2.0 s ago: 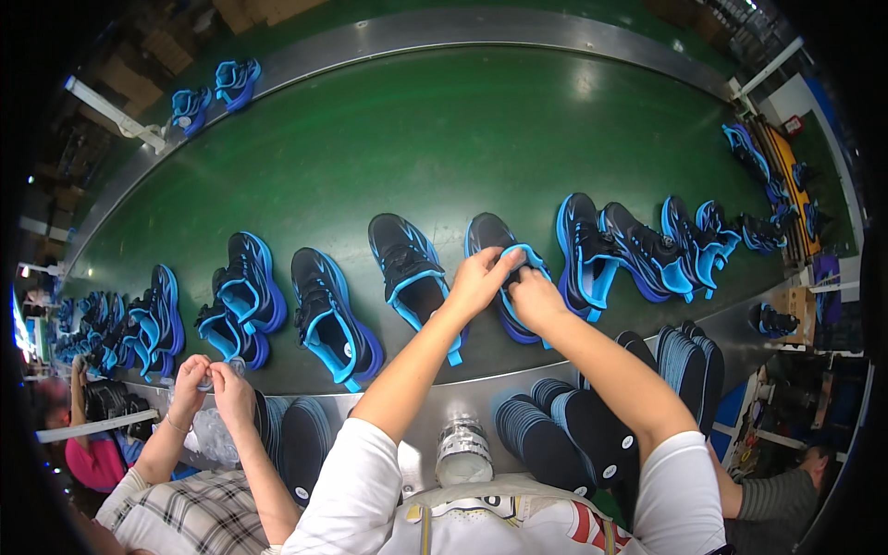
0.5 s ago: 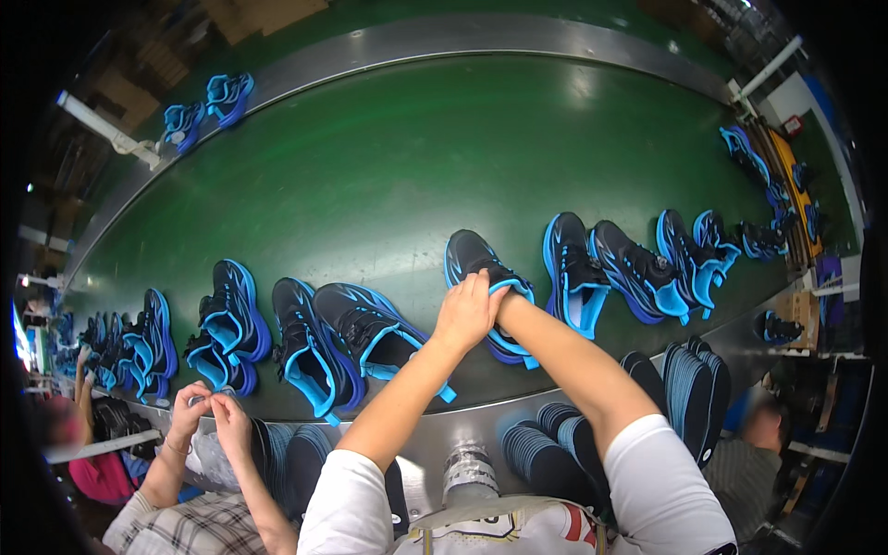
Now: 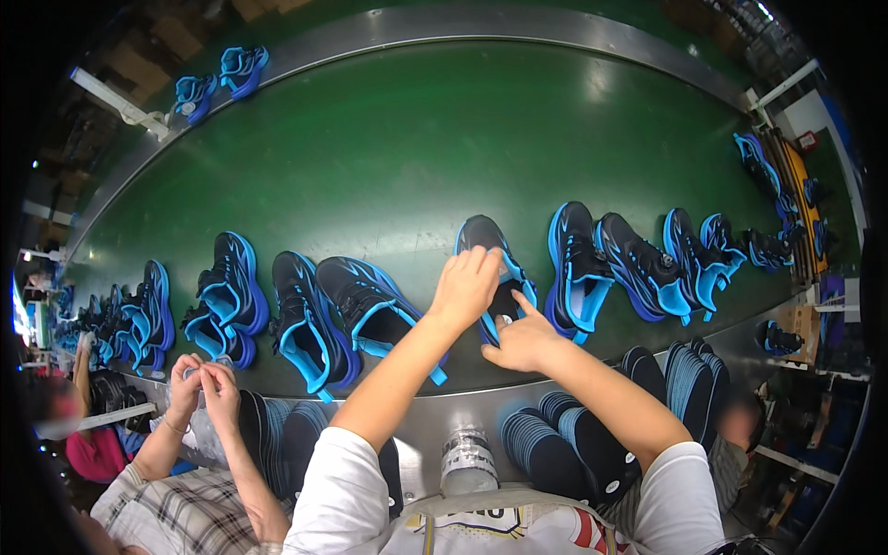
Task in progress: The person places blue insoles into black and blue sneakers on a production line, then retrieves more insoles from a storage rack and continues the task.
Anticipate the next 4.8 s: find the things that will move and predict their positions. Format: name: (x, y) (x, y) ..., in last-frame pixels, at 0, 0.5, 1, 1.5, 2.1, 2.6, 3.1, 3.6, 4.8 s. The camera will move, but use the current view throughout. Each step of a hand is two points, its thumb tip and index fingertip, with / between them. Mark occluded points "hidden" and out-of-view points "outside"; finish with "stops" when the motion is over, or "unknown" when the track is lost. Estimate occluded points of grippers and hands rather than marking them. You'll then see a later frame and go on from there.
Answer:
black and blue sneaker: (493, 277) (493, 295) stops
black and blue sneaker: (577, 269) (577, 269) (577, 269) (581, 275) (562, 291) (563, 292) (559, 290) (551, 279) (562, 280)
black and blue insole: (505, 302) (507, 326) stops
black and blue insole: hidden (621, 411) (627, 410) (627, 433) (603, 341) (577, 308) (568, 297) hidden (590, 298)
left hand: (498, 271)/(492, 255) (491, 307)/(483, 301) (438, 257)/(436, 265) (596, 283)/(594, 245) (582, 260)/(552, 266) (584, 264)/(556, 271) (575, 266)/(549, 272) (563, 269)/(547, 272) (575, 269)/(552, 268)
right hand: (490, 348)/(511, 340) (523, 387)/(521, 367) (613, 432)/(622, 410) (630, 474)/(643, 450) (613, 344)/(611, 345) (579, 335)/(588, 328) (564, 310)/(566, 308) (562, 319)/(562, 314) (590, 294)/(587, 277)

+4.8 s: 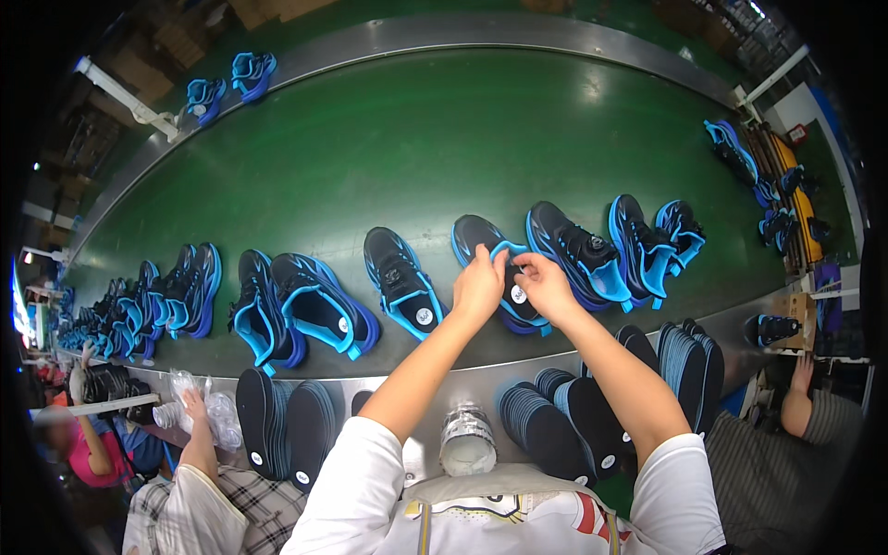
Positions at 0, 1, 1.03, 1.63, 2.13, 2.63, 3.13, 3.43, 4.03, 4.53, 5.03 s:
black and blue sneaker: (497, 269) (511, 282) (510, 282) (509, 278) (512, 269) (510, 270) (514, 273) (512, 274) (514, 273) (515, 271) (523, 272)
black and blue insole: (516, 284) (529, 310) (527, 309) (518, 297) (524, 279) (524, 279) (524, 285) (520, 283) (520, 286) (527, 290) (535, 295)
left hand: (501, 256)/(481, 257) (510, 260)/(489, 252) (508, 262)/(487, 251) (509, 260)/(492, 263) (516, 251)/(504, 263) (514, 248)/(506, 262) (512, 256)/(501, 270) (510, 257)/(499, 270) (517, 253)/(501, 270) (537, 266)/(521, 261) (543, 284)/(531, 265)
right hand: (516, 281)/(514, 264) (540, 309)/(544, 312) (536, 307)/(540, 310) (529, 308)/(530, 302) (528, 288)/(532, 283) (538, 303)/(539, 298) (532, 299)/(532, 295) (526, 303)/(529, 299) (535, 309)/(534, 301) (523, 307)/(512, 291) (507, 289)/(500, 276)

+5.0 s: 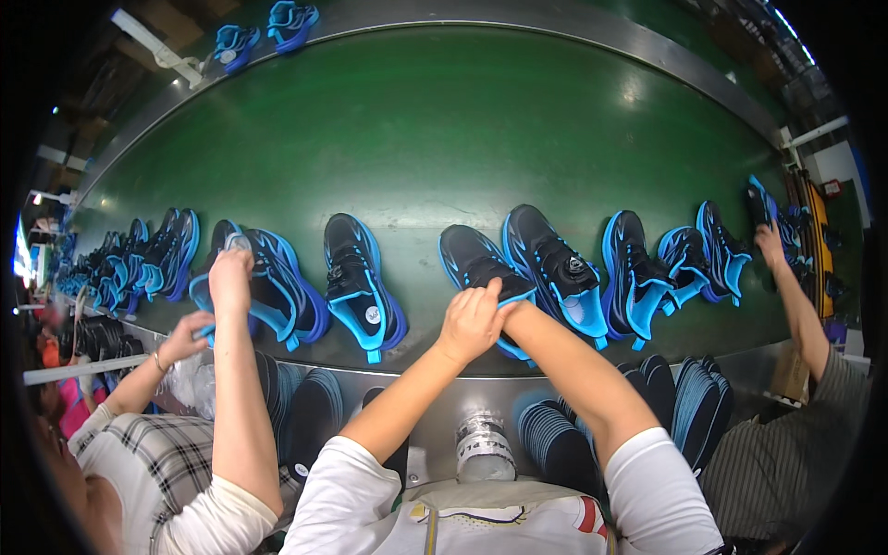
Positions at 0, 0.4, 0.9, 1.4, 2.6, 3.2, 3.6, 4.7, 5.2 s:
black and blue sneaker: (555, 272) (555, 272) (555, 272) (555, 272) (550, 274) (563, 290) stops
black and blue insole: hidden hidden hidden hidden (624, 459) (607, 322) (579, 302) (570, 297) (579, 316)
left hand: (508, 300)/(496, 278) (489, 269)/(474, 256) (487, 301)/(476, 295) (463, 269)/(460, 263) (571, 265)/(549, 243) (579, 262)/(555, 278) (579, 264)/(561, 271) (575, 271)/(565, 271) (564, 278)/(575, 257)
right hand: (473, 295)/(469, 279) (493, 361)/(512, 328) (512, 380)/(515, 366) (490, 357)/(491, 332) (618, 481)/(632, 454) (602, 341)/(604, 338) (572, 316)/(572, 309) (571, 319)/(569, 311) (572, 349)/(583, 342)

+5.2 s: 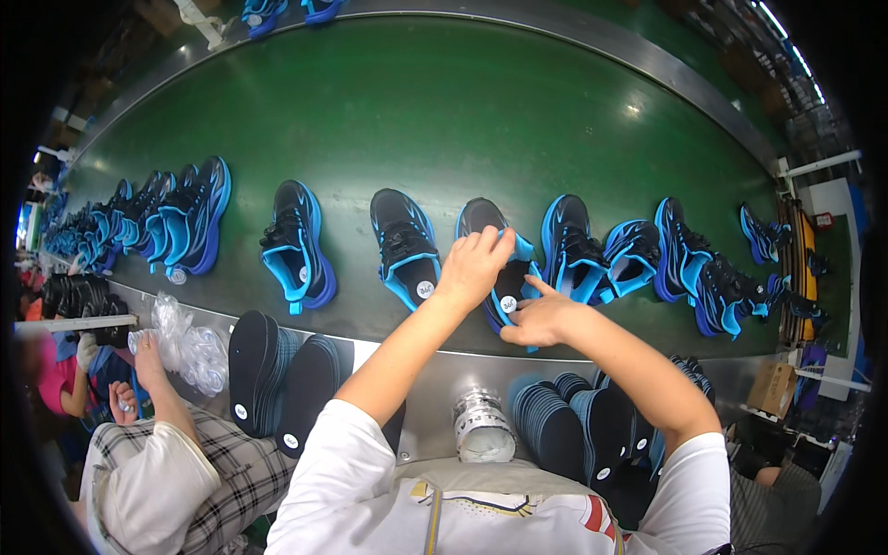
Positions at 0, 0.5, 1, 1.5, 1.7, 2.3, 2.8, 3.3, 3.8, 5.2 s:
black and blue sneaker: (572, 253) (572, 253) (572, 253) (572, 253) (572, 253) (577, 287) (581, 293) (578, 288) (578, 288) (580, 296)
black and blue sneaker: (630, 257) (630, 257) (629, 260) (652, 246) stops
black and blue insole: hidden hidden hidden (622, 433) (621, 431) (649, 365) (618, 338) (590, 303) (580, 299) (594, 319)
left hand: (501, 254)/(511, 232) (509, 295)/(522, 278) (503, 279)/(503, 272) (510, 242)/(484, 251) (549, 235)/(545, 226) (588, 246)/(561, 249) (587, 262)/(568, 268) (592, 271)/(572, 258) (594, 260)/(584, 265) (583, 303)/(587, 293)
right hand: (506, 329)/(523, 326) (529, 364)/(529, 350) (587, 304)/(609, 283) (645, 377)/(656, 356) (606, 451)/(626, 427) (653, 366)/(647, 367) (619, 335)/(620, 338) (587, 328)/(595, 313) (580, 313)/(581, 310) (600, 370)/(609, 364)

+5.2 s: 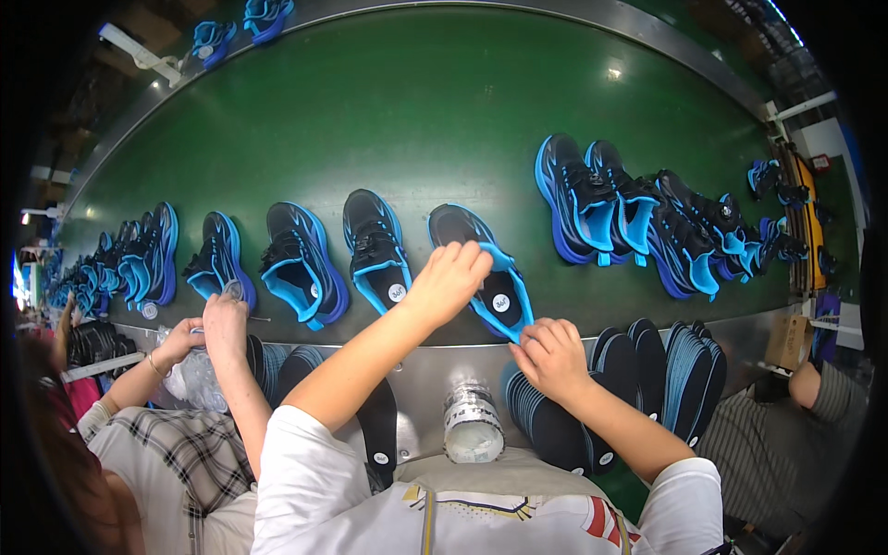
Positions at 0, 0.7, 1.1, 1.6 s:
left hand: (483, 278)/(482, 267) (478, 253)/(471, 244) (465, 233)/(452, 232) (539, 436)/(510, 424)
right hand: (517, 350)/(526, 344) (491, 342)/(496, 301) (543, 429)/(550, 409) (532, 327)/(545, 291)

